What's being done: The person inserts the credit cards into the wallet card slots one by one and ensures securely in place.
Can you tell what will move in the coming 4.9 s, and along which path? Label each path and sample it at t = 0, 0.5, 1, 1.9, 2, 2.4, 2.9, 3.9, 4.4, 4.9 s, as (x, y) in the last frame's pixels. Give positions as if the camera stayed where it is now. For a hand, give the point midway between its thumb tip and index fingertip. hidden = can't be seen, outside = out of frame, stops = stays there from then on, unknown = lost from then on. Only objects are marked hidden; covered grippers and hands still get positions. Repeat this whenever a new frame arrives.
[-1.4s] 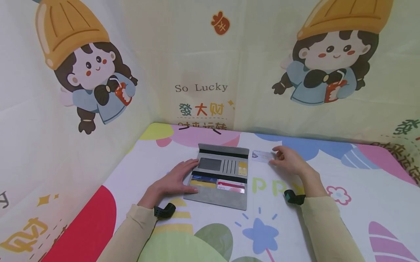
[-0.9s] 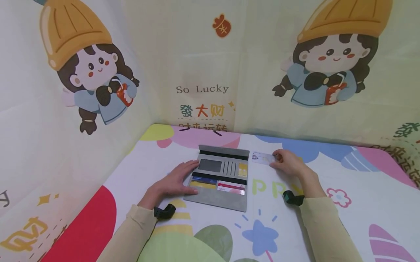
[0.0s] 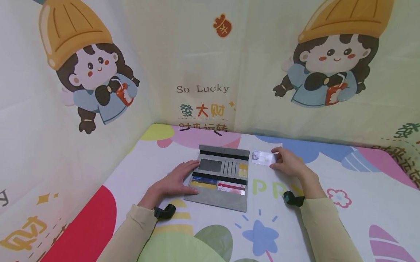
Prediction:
pale lavender card: (264, 158) (264, 158) (265, 154) (256, 158) (255, 160) (250, 165) (248, 168) (246, 169) (244, 169) (241, 169)
right hand: (272, 160) (271, 160) (272, 157) (264, 160) (262, 162) (258, 167) (255, 169) (255, 172) (250, 172) (246, 172)

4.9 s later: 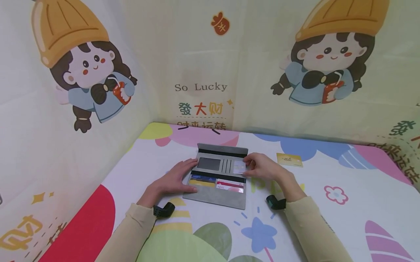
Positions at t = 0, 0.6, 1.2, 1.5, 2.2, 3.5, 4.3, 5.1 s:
right hand: (244, 170) (240, 170) (240, 170) (239, 170) (237, 170) (246, 167) (273, 159) (291, 158)

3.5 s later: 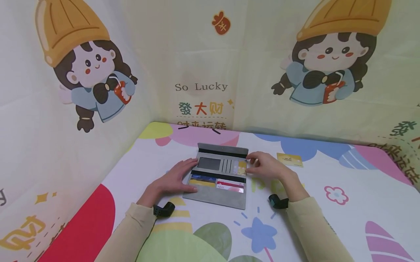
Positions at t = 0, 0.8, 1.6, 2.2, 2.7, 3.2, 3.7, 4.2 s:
right hand: (246, 167) (273, 160) (291, 158) (296, 160) (298, 162) (298, 161) (297, 162) (293, 160)

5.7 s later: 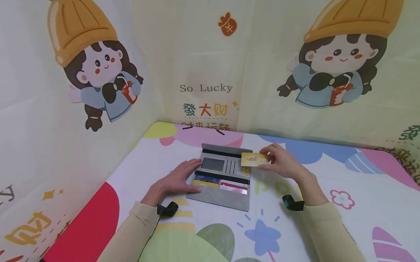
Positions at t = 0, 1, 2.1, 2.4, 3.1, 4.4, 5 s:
gold card: (255, 159) (246, 167) (245, 168) (245, 168) (242, 168) (238, 168) (237, 168)
right hand: (260, 163) (251, 170) (251, 171) (254, 171) (248, 172) (240, 171) (238, 170)

